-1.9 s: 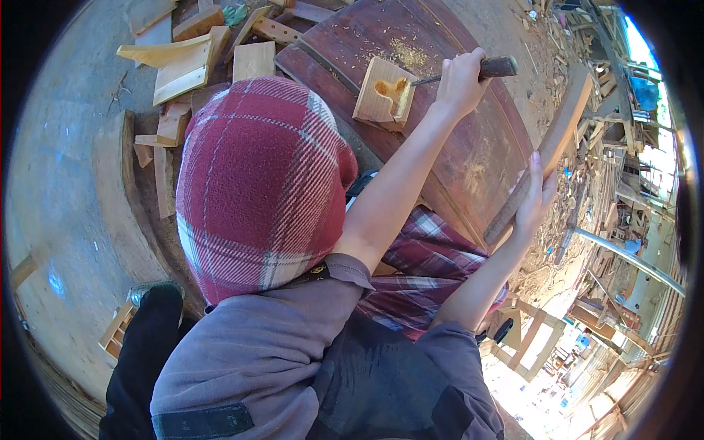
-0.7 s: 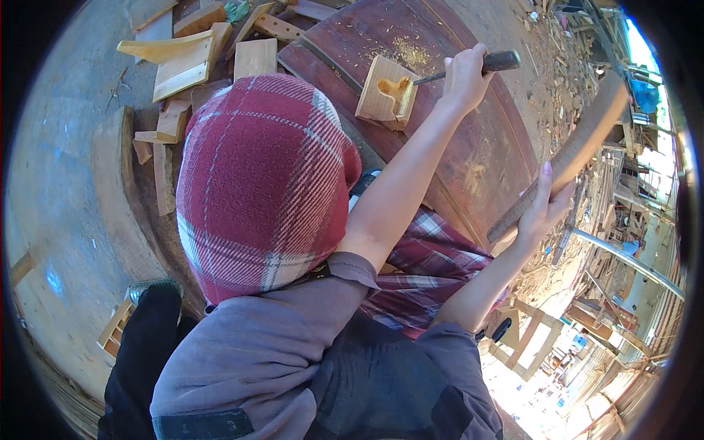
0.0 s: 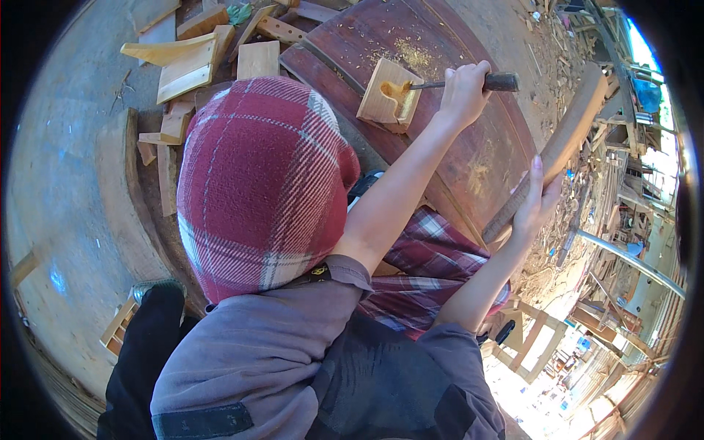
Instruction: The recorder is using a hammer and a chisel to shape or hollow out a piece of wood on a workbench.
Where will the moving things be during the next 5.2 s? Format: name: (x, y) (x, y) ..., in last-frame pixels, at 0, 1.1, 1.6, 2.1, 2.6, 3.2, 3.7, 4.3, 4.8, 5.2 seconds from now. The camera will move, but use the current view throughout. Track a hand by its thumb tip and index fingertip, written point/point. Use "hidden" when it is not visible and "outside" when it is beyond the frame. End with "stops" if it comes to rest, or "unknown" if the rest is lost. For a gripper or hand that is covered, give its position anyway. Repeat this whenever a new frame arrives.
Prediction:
dark-handled chisel: (463, 84) (473, 89) (472, 87) (475, 93) (475, 94) (477, 97) (479, 85) stops
long wooden stick mallet: (553, 156) (551, 160) (551, 160) (549, 158) (523, 158) (533, 168) (549, 177) (546, 171) (542, 170) (523, 164)
left hand: (491, 85)/(487, 78) (504, 94)/(493, 84) (505, 92)/(493, 81) (504, 98)/(499, 90) (504, 102)/(499, 93) (506, 106)/(503, 97) (509, 94)/(503, 84) (506, 92)/(496, 84) (503, 104)/(501, 95) (507, 100)/(501, 89)
right hand: (536, 157)/(542, 155) (537, 160)/(541, 159) (536, 160)/(538, 162) (531, 157)/(532, 157) (517, 152)/(518, 155) (533, 161)/(526, 163) (542, 170)/(537, 174) (537, 167)/(533, 175) (538, 163)/(527, 168) (511, 153)/(513, 164)

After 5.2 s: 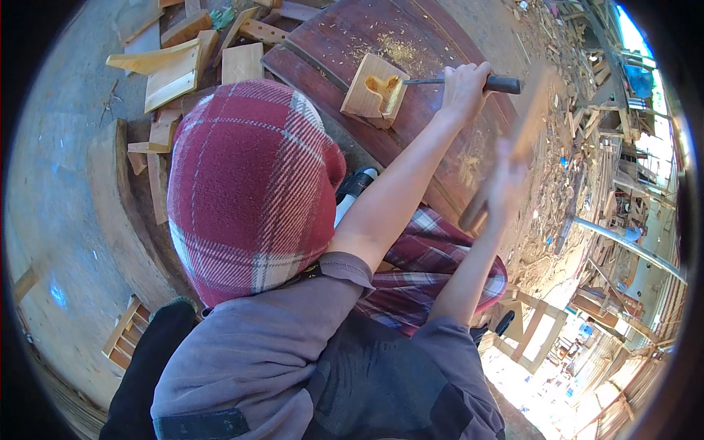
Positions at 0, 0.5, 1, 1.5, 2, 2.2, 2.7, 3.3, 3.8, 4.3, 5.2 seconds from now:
long wooden stick mallet: (514, 154) (519, 152) (540, 164) (539, 164) (537, 163) (537, 163) (537, 162) (535, 161) (541, 159) (509, 142) (553, 167)
left hand: (494, 90)/(487, 79) (490, 89)/(477, 74) (488, 77)/(485, 66) (483, 83)/(480, 72) (485, 84)/(482, 72) (486, 84)/(481, 73) (484, 85)/(480, 74) (484, 85)/(480, 73) (482, 82)/(476, 70) (483, 87)/(479, 77) (486, 80)/(483, 70)
right hand: (500, 143)/(504, 154) (507, 142)/(512, 147) (533, 158)/(525, 165) (531, 159)/(520, 166) (531, 158)/(522, 163) (530, 159)/(521, 164) (529, 158)/(522, 163) (528, 158)/(518, 167) (530, 157)/(521, 159) (495, 141)/(504, 145) (548, 165)/(536, 170)

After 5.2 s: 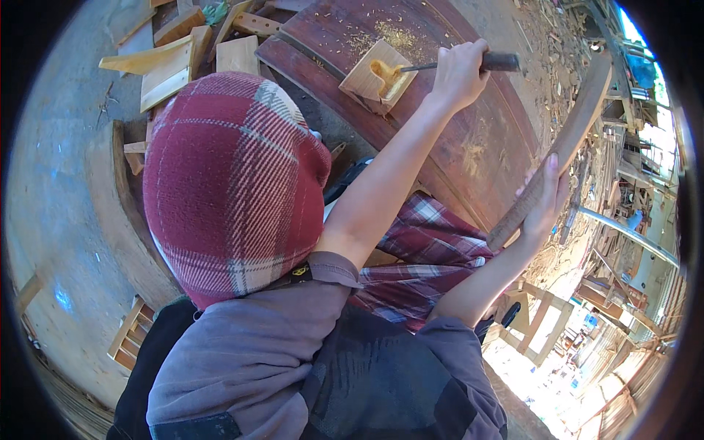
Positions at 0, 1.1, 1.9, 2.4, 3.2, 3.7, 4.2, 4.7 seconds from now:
dark-handled chisel: (460, 64) (462, 69) (464, 79) (466, 84) (463, 70) (462, 77) stops
long wooden stick mallet: (560, 156) (550, 156) (526, 147) (546, 167) (513, 157) (521, 162) (523, 162) (527, 166)
left hand: (488, 66)/(485, 56) (489, 70)/(483, 61) (489, 88)/(489, 75) (490, 94)/(493, 84) (490, 77)/(490, 61) (488, 83)/(489, 68) stops
right hand: (555, 154)/(542, 159) (544, 155)/(533, 160) (511, 137)/(516, 143) (539, 162)/(528, 159) (504, 158)/(502, 165) (511, 160)/(506, 165) (513, 159)/(507, 168) (518, 162)/(510, 167)

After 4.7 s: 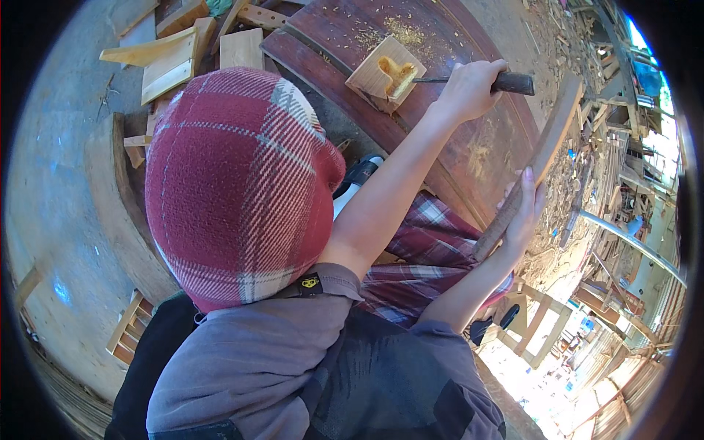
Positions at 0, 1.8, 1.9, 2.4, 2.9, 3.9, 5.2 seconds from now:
dark-handled chisel: (473, 81) (431, 42) (446, 49) (473, 87) (470, 72) (470, 67) (468, 85)
long wooden stick mallet: (536, 173) (432, 150) (433, 147) (446, 153) (458, 160) (463, 157) (556, 162)
left hand: (499, 89)/(499, 75) (457, 45)/(443, 32) (474, 54)/(461, 38) (501, 95)/(494, 82) (493, 78)/(489, 63) (491, 74)/(490, 58) (493, 98)/(501, 84)
right hand: (528, 169)/(519, 173) (415, 159)/(437, 157) (418, 154)/(436, 151) (430, 157)/(449, 155) (442, 156)/(458, 155) (447, 159)/(462, 156) (540, 158)/(540, 157)

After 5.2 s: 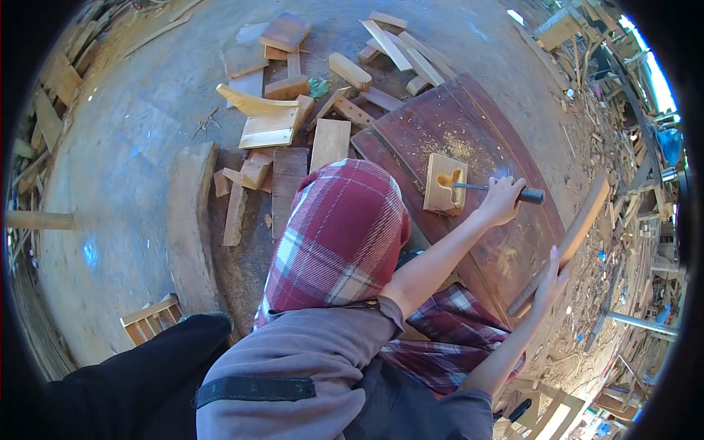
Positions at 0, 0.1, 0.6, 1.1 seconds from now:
long wooden stick mallet: (567, 251) (557, 254) (553, 253) (551, 250)

